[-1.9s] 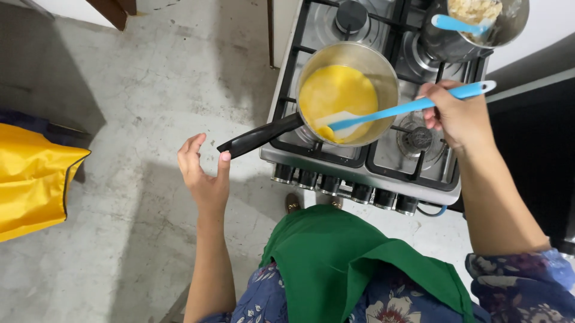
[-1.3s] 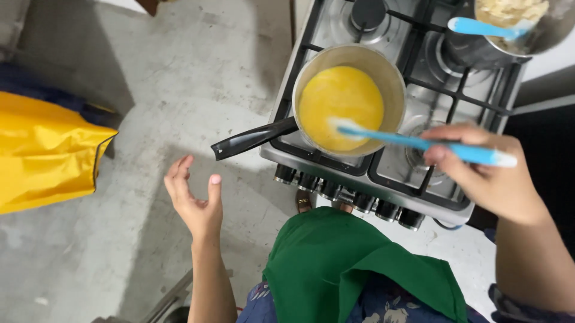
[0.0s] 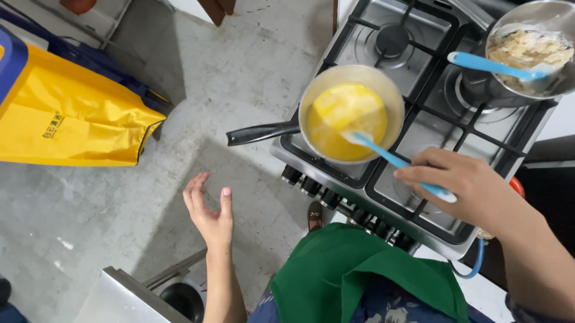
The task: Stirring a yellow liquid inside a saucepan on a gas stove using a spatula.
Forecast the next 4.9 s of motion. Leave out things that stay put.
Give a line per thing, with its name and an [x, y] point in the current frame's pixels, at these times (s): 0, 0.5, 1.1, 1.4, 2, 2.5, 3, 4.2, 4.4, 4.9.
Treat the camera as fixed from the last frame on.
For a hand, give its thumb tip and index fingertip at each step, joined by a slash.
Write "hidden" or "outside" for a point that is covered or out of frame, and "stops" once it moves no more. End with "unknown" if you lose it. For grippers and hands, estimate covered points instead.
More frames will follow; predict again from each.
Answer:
blue spatula with white tip: [395, 161] [378, 144] [378, 117] [384, 117] [399, 138] [367, 146] [399, 128] [381, 147] [363, 143] [401, 122]
left hand: [225, 187]/[209, 175] [222, 187]/[205, 175] [216, 184]/[197, 174] [215, 183]/[197, 172] [209, 181]/[194, 168] [214, 181]/[194, 169] [219, 183]/[200, 173] [226, 170]/[209, 158] [226, 167]/[209, 154] [245, 146]/[230, 130]
right hand: [411, 186]/[396, 178] [382, 161]/[379, 150] [381, 133]/[381, 130] [387, 131]/[387, 127] [402, 142]/[399, 144] [368, 151]/[367, 153] [400, 131]/[403, 135] [387, 153]/[391, 158] [367, 148]/[370, 152] [406, 126]/[411, 131]

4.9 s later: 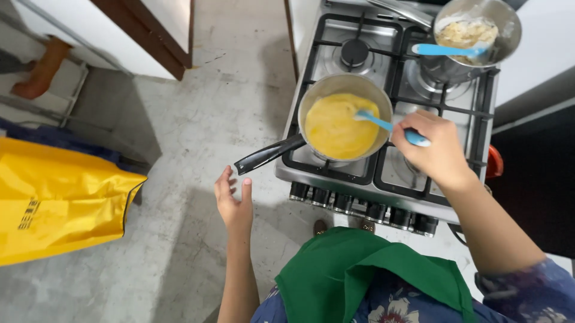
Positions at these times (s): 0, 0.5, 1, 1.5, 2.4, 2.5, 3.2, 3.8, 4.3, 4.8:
blue spatula with white tip: [388, 127] [381, 157] [377, 124] [394, 157] [385, 124] [389, 126] [371, 137] [390, 121] [385, 121] [368, 129]
steel saucepan with black handle: [345, 118] [352, 117] [350, 119] [336, 127] stops
left hand: [247, 180]/[229, 168] [244, 167]/[236, 153] [237, 148]/[233, 133] [237, 158]/[228, 145] [234, 209]/[229, 201] [238, 214]/[231, 206] [268, 281]/[263, 281] [275, 283]/[270, 284] [273, 287]/[268, 290] [267, 284]/[263, 285]
right hand: [393, 128]/[399, 132] [386, 158]/[393, 165] [382, 125]/[389, 132] [399, 159]/[403, 168] [396, 118]/[400, 134] [400, 116]/[406, 134] [389, 124]/[382, 131] [413, 112]/[406, 119] [409, 113]/[395, 119] [391, 119]/[378, 125]

